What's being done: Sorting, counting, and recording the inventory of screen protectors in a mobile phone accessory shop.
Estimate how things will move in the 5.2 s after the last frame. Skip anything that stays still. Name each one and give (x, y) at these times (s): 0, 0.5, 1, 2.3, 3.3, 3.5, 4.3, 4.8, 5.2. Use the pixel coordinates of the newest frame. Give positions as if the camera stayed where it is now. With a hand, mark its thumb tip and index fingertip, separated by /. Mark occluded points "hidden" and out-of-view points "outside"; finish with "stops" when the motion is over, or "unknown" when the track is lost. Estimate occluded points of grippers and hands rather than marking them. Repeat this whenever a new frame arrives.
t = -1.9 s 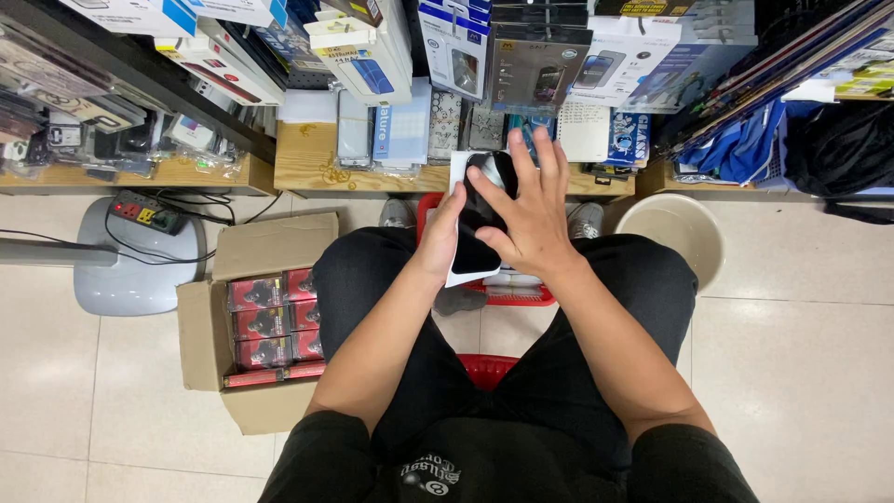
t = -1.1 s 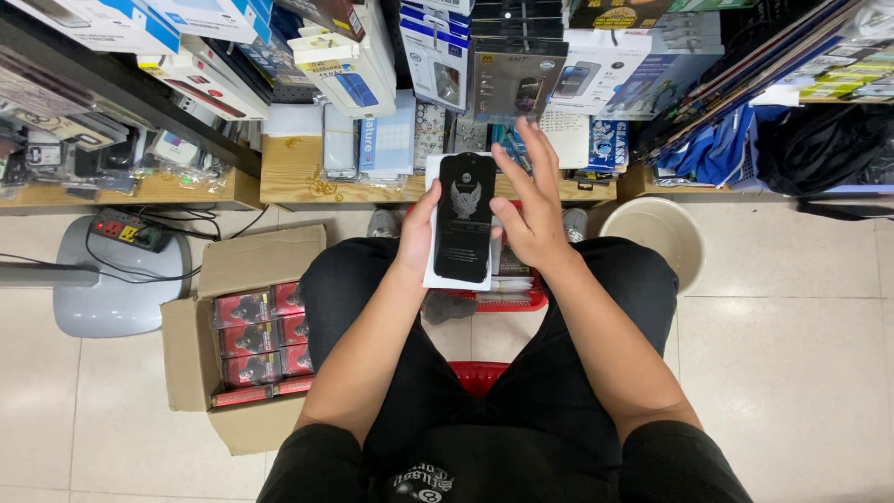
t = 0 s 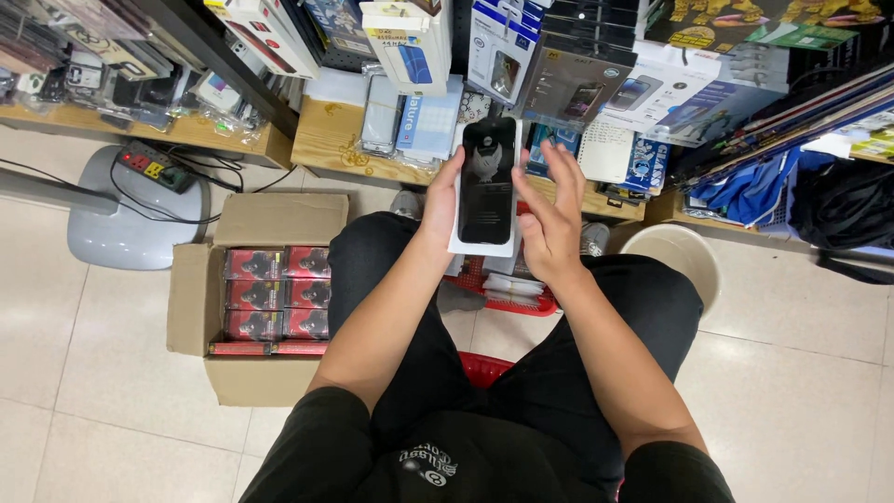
black glass screen protector with eagle logo: (486, 182) (460, 165) (444, 159) (457, 148) (466, 151) (479, 160) (476, 164) (521, 197) (540, 206)
white protective sleeve: (462, 203) (453, 191) (430, 182) (455, 175) (456, 177) (464, 183) (464, 185) (498, 202) (514, 200)
left hand: (474, 144)/(504, 143) (422, 126)/(467, 104) (406, 132)/(413, 104) (415, 127)/(398, 114) (435, 140)/(402, 131) (463, 151)/(427, 143) (466, 137)/(445, 119) (532, 218)/(512, 142) (540, 256)/(526, 144)
right hand: (522, 217)/(511, 170) (510, 232)/(493, 188) (496, 229)/(486, 191) (520, 204)/(514, 170) (501, 215)/(503, 172) (492, 215)/(495, 175) (496, 226)/(492, 193) (537, 217)/(514, 182) (566, 211)/(537, 175)

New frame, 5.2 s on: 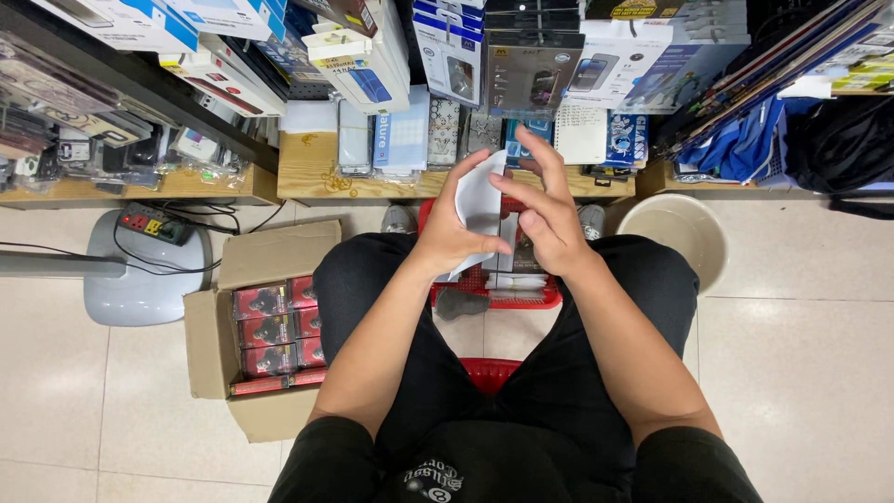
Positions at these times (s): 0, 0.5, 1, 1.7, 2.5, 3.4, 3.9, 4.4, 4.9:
black glass screen protector with eagle logo: (501, 210) (498, 212) (498, 223) (515, 206) (570, 197) (569, 186) stops
white protective sleeve: (478, 207) (474, 201) (472, 210) (472, 200) (443, 192) (447, 196) stops
left hand: (512, 259)/(481, 150) (506, 252)/(473, 145) (501, 270)/(483, 150) (503, 230)/(471, 148) (456, 172)/(436, 145) (464, 177)/(443, 149) stops
right hand: (524, 212)/(492, 181) (526, 221)/(491, 174) (547, 192)/(506, 158) (535, 198)/(516, 146) (635, 163)/(564, 125) (628, 144)/(560, 119) (625, 141)/(560, 116) (630, 150)/(554, 134) (624, 145)/(538, 150)

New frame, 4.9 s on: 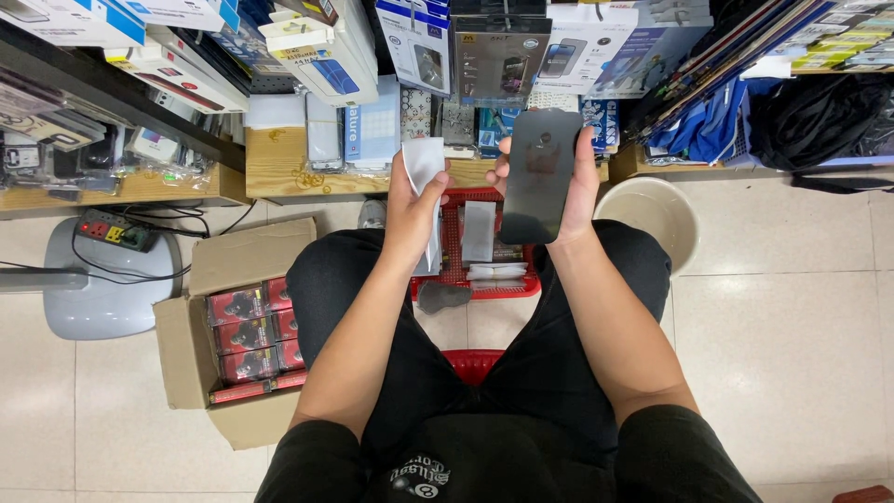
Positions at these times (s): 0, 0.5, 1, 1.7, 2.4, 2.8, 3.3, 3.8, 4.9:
black glass screen protector with eagle logo: (539, 176) (540, 177) (542, 180) (536, 170) (490, 180) (478, 191) (453, 181) (464, 184) (468, 195)
white protective sleeve: (427, 193) (428, 192) (429, 190) (431, 185) (471, 205) (456, 254) (444, 252) stops
left hand: (443, 172)/(421, 144) (443, 173)/(423, 145) (445, 172)/(424, 144) (451, 175)/(428, 144) (498, 195)/(470, 149) (442, 186)/(503, 197) (414, 177)/(484, 186) (431, 177)/(492, 184) (452, 199)/(480, 191)
right hand: (597, 129)/(512, 138) (599, 128)/(517, 128) (607, 133)/(525, 133) (593, 121)/(512, 130) (501, 150)/(520, 108) (547, 139)/(525, 119) (540, 134)/(530, 163) (531, 154)/(527, 118) (477, 201)/(483, 126)

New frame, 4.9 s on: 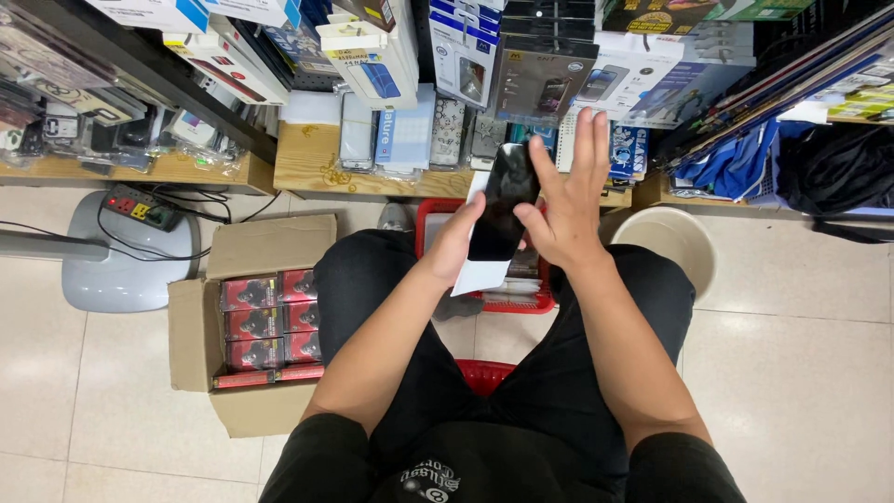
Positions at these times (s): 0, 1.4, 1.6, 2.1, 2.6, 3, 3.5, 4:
black glass screen protector with eagle logo: (503, 203) (506, 209) (509, 211) (505, 204) (525, 226) (613, 185) (614, 184) (574, 189)
white protective sleeve: (478, 260) (471, 264) (468, 268) (468, 262) (477, 278) (474, 233) (483, 249) (515, 280)
left hand: (488, 205)/(514, 201) (484, 202)/(517, 206) (491, 203)/(527, 212) (481, 205)/(510, 198) (509, 198)/(554, 214) (496, 200)/(501, 209) (514, 227)/(504, 228) (536, 250)/(538, 242)
right hand: (515, 209)/(530, 137) (501, 242)/(487, 178) (531, 213)/(526, 145) (521, 207)/(522, 141) (582, 190)/(532, 143) (694, 155)/(627, 117) (707, 144)/(633, 115) (638, 139)/(585, 132)

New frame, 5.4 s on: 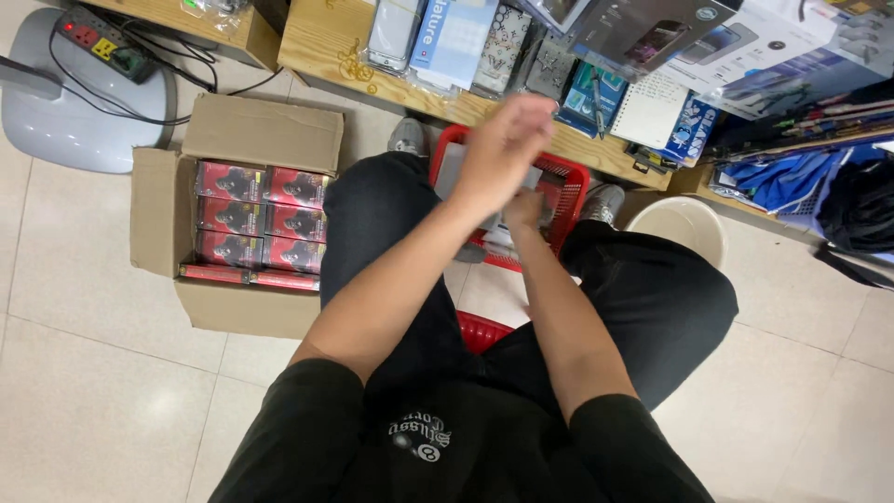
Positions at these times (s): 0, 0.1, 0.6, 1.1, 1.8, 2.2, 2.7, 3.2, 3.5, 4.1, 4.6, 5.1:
white protective sleeve: (524, 182) (524, 182) (524, 182) (511, 196) (509, 153) (608, 64) (619, 61) (546, 89) (566, 92) (570, 101) (610, 208) (591, 259)
black glass screen protector with eagle logo: hidden hidden hidden hidden hidden hidden hidden hidden (586, 1) (596, 7) (674, 137) (757, 174)
left hand: (553, 129)/(558, 110) (592, 191)/(596, 174) (611, 299)/(576, 302) (614, 285)/(580, 284) (628, 396)/(671, 368) (580, 297)/(594, 300) (567, 115)/(588, 56) (555, 64)/(564, 80) (574, 80)/(582, 95) (578, 92)/(580, 109) (619, 192)/(618, 196) (594, 248)/(606, 243)
right hand: (501, 182)/(502, 181) (491, 190)/(491, 192) (499, 198)/(529, 199) (513, 223)/(514, 225) (526, 176)/(527, 172) (617, 127)/(618, 124) (628, 128)/(632, 126) (530, 160)/(531, 158) (545, 161)/(549, 144) (546, 156)/(542, 153) (734, 176)/(683, 72) (881, 155)/(860, 93)

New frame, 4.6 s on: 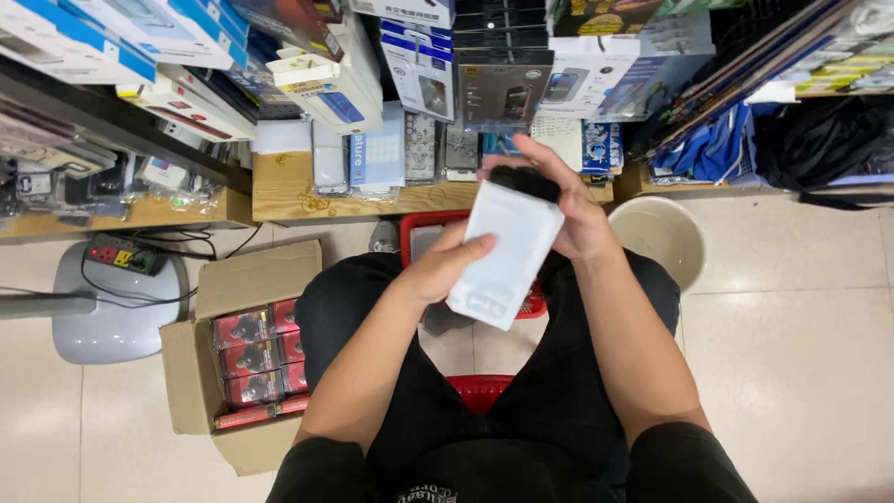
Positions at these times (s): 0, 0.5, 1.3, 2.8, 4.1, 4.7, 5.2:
white protective sleeve: (504, 254) (529, 297) (491, 283) (468, 261) (458, 252) (431, 223) (404, 206)
black glass screen protector with eagle logo: (522, 186) (610, 186) (501, 233) (481, 225) (469, 216) (436, 202) (408, 189)
left hand: (502, 241)/(506, 243) (523, 288)/(541, 278) (473, 201)/(535, 219) (453, 209)/(507, 220) (440, 199)/(491, 200) (405, 179)/(448, 168) (370, 162)/(425, 148)
right hand: (571, 200)/(513, 137) (689, 139)/(644, 104) (559, 166)/(511, 147) (514, 219)/(495, 165) (496, 215)/(492, 148) (452, 269)/(432, 205) (461, 301)/(429, 234)

